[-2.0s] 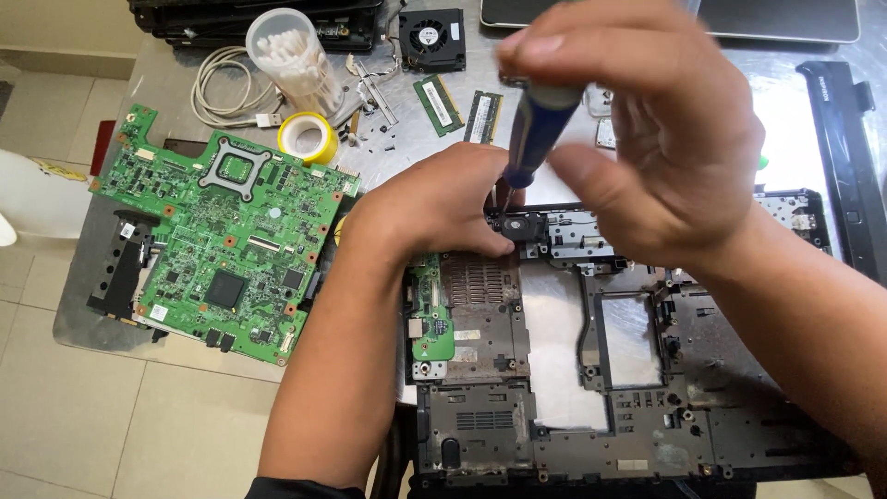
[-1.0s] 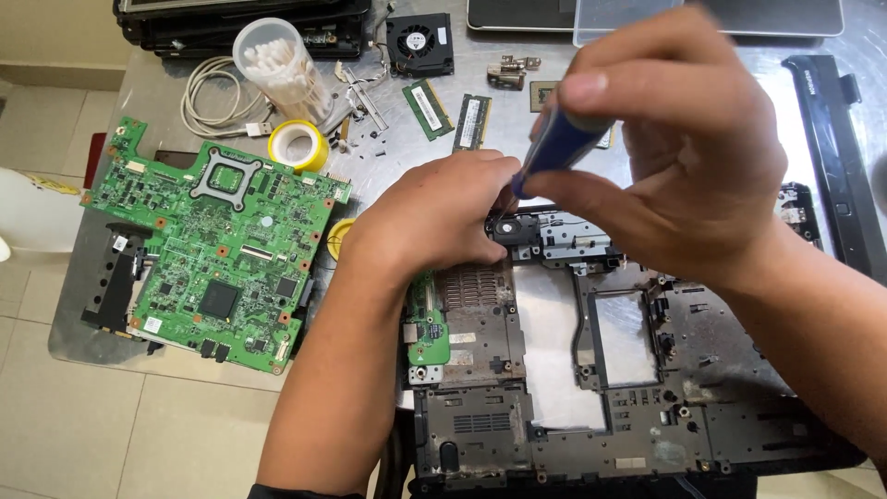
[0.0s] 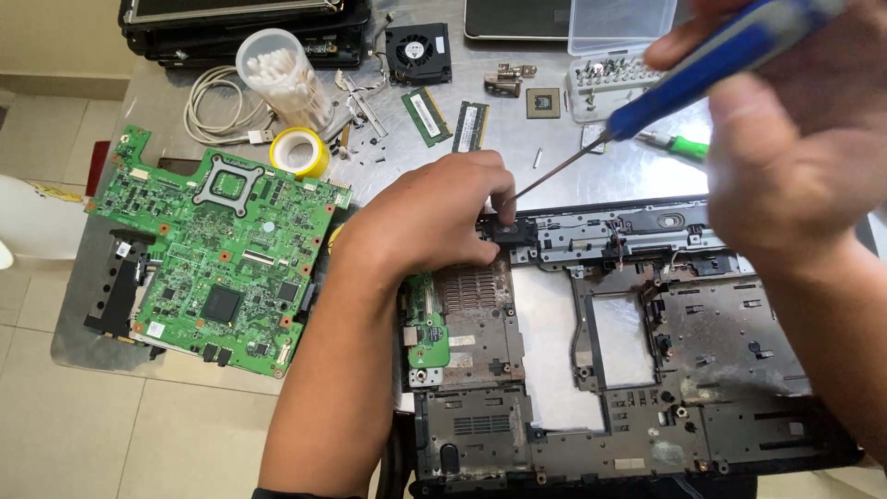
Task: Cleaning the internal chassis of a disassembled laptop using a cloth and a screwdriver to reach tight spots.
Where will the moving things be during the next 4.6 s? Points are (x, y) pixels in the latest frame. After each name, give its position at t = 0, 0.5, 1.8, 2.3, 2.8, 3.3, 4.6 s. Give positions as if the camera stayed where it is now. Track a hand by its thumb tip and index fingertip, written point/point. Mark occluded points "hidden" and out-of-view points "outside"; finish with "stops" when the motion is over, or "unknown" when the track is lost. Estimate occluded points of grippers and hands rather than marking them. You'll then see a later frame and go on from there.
blue-handled screwdriver: (658, 105) (744, 84) (686, 168) (679, 164) stops
stained white cloth: hidden hidden hidden outside outside outside (647, 309)
small black laptop speaker: (511, 233) (531, 231) (523, 211) (531, 211) (519, 195) stops
left hand: (483, 254)/(501, 227) (522, 250)/(520, 236) (519, 186)/(524, 187) (519, 215)/(529, 190) (507, 172)/(515, 177) (514, 177)/(527, 170) (519, 213)/(514, 184)
right hand: (717, 65)/(727, 28) (813, 69)/(868, 19) (750, 164)/(734, 147) outside outside outside (513, 253)/(513, 264)

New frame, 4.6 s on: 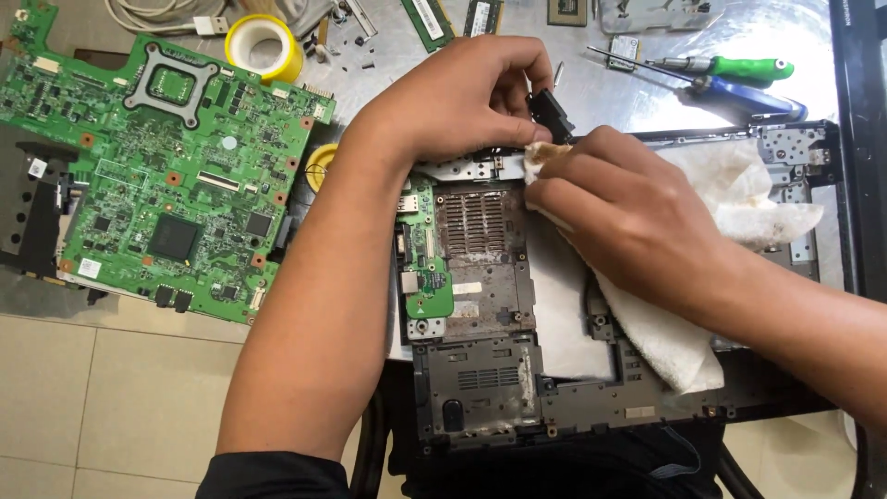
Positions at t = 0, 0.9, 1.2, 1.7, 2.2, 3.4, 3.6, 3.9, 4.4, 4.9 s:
blue-handled screwdriver: (718, 90) (718, 90) (718, 90) (718, 90) (718, 90) (718, 90) (698, 92) (700, 105) (703, 112) outside
stained white cloth: (693, 249) (696, 251) (683, 272) (790, 265) (726, 302) (727, 288) stops
small black laptop speaker: (550, 114) (551, 116) (551, 114) (554, 117) (562, 130) (528, 162) (528, 163) (533, 156) (538, 144) (540, 143)
left hand: (542, 139)/(541, 101) (544, 141)/(543, 102) (548, 141)/(543, 105) (552, 117)/(544, 107) (556, 123)/(558, 114) (519, 153)/(519, 137) (520, 155)/(518, 135) (530, 143)/(521, 131) (532, 109)/(531, 121) (538, 112)/(533, 121)
right hand: (541, 183)/(541, 196) (529, 180)/(541, 191) (589, 192)/(593, 167) (857, 139)/(811, 133) (716, 234)/(707, 199) (572, 182)/(560, 146) (712, 75)/(737, 40) (736, 98)/(726, 65) (733, 116)/(716, 70) outside

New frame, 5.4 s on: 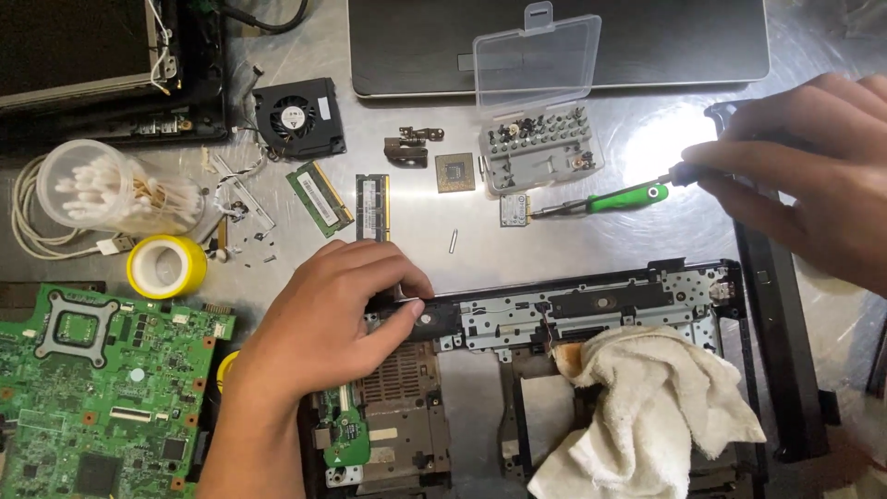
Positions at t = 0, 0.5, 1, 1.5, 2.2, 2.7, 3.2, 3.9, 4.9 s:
blue-handled screwdriver: (682, 175) (695, 190) (640, 207) (630, 215) (627, 226) (622, 231) (583, 268) (554, 271) hidden
left hand: (418, 306)/(421, 304) (423, 282)/(424, 273) (451, 301)/(428, 277) (436, 284)/(424, 286) (441, 282)/(426, 286) (427, 285)/(407, 277) (395, 312)/(408, 297) (405, 310)/(416, 296) (389, 311)/(393, 304)
right hand: (697, 179)/(685, 163) (705, 199)/(700, 172) (657, 234)/(635, 192) (653, 237)/(634, 188) (667, 240)/(625, 199) (716, 293)/(691, 228) (662, 303)/(648, 265) (618, 303)/(597, 280) unknown

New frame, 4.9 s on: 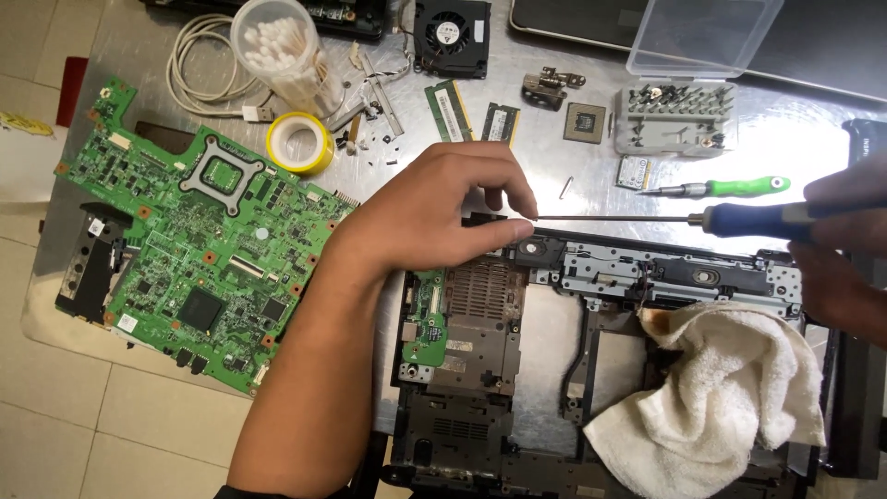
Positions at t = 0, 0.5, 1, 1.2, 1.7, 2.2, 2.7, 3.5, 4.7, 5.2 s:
blue-handled screwdriver: hidden hidden hidden (734, 238) (667, 249) (660, 248) (652, 249) (589, 206) (574, 217) (582, 229)
left hand: (526, 228)/(527, 224) (536, 211)/(534, 208) (538, 208)/(537, 208) (540, 223)/(545, 217) (495, 225)/(519, 229) (501, 233)/(515, 232) (507, 239)/(516, 233) (511, 237)/(514, 231) stops

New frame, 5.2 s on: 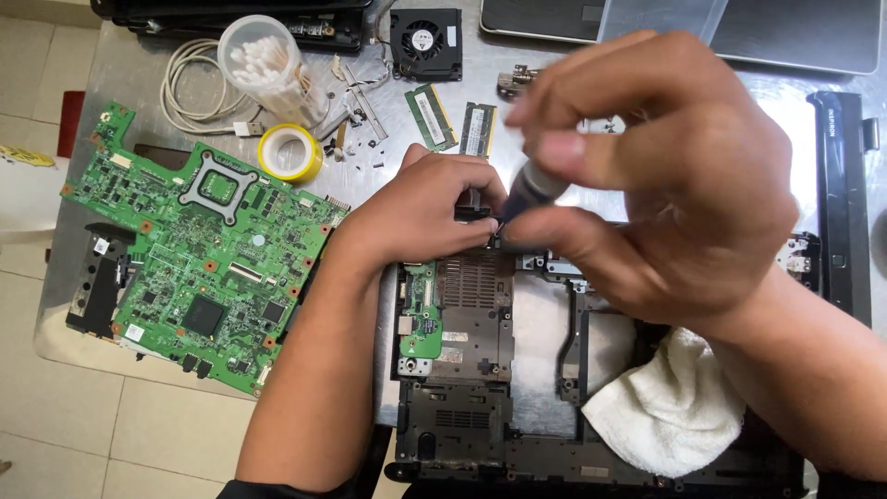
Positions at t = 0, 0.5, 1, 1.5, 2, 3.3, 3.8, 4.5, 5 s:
blue-handled screwdriver: (527, 194) (545, 194) (552, 207) outside outside hidden (767, 326) (547, 229) (676, 338)
stained white cloth: (668, 405) (668, 405) (668, 405) (668, 405) (668, 405) hidden (690, 365) (632, 349) (658, 390)
left hand: (497, 227)/(496, 218) (493, 226)/(498, 217) (491, 227)/(498, 221) (506, 239)/(505, 226) (520, 247)/(522, 220) (526, 265)/(538, 219) (508, 262)/(531, 218) (499, 262)/(525, 225) (499, 260)/(528, 226)
right hand: (516, 225)/(577, 163) (521, 207)/(580, 171) (535, 208)/(600, 158) outside outside unknown

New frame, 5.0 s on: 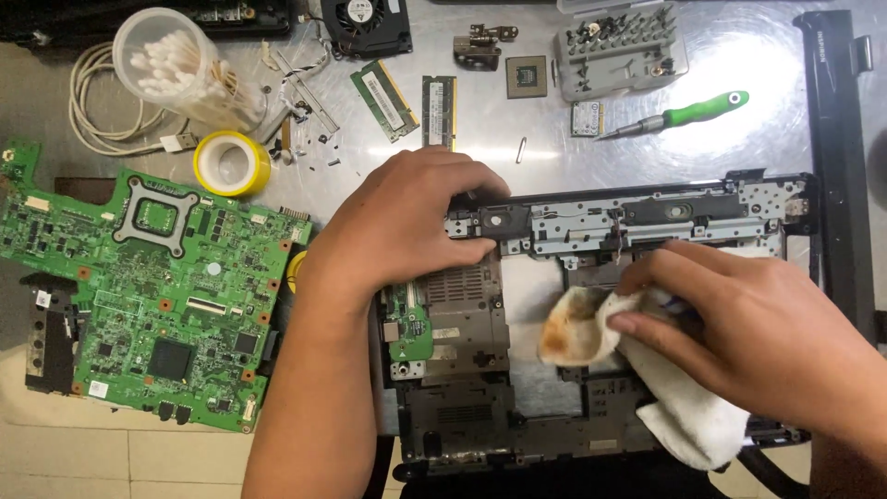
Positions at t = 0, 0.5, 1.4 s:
blue-handled screwdriver: (672, 301) (734, 280) outside
stained white cloth: (658, 353) (672, 347) (701, 334)
left hand: (478, 245)/(504, 203) (583, 258)/(602, 203) (621, 238)/(634, 204)

